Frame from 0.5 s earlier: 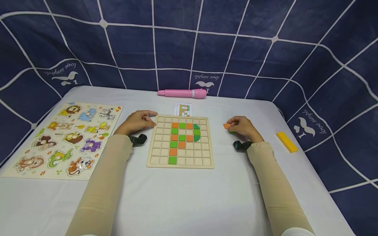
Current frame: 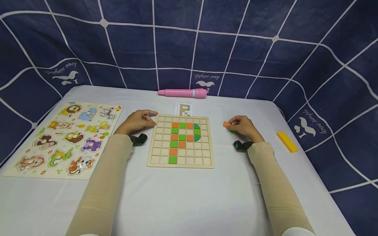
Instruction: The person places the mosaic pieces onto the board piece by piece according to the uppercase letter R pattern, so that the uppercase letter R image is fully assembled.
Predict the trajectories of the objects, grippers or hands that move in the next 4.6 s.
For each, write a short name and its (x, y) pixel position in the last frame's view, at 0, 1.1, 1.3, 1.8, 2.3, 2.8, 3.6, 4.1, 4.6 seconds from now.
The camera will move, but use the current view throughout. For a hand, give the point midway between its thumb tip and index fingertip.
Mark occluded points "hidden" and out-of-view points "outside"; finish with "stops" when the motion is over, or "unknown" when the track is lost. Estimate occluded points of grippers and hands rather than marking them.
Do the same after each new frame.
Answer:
orange square mosaic tile: (226, 124) (218, 134) (215, 139) (206, 147) (201, 158) (200, 163) stops
right hand: (227, 126) (220, 138) (216, 142) (208, 150) (205, 163) (203, 168) (208, 156) (230, 134) (245, 130)

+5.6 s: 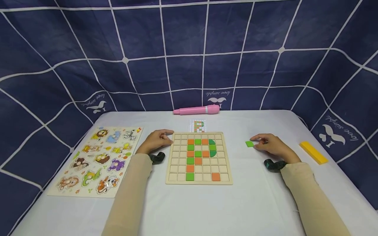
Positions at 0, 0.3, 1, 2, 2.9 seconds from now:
green square mosaic tile: (249, 144) (249, 143) (244, 141) (211, 157) (205, 167)
right hand: (253, 145) (253, 146) (248, 143) (215, 161) (208, 170)

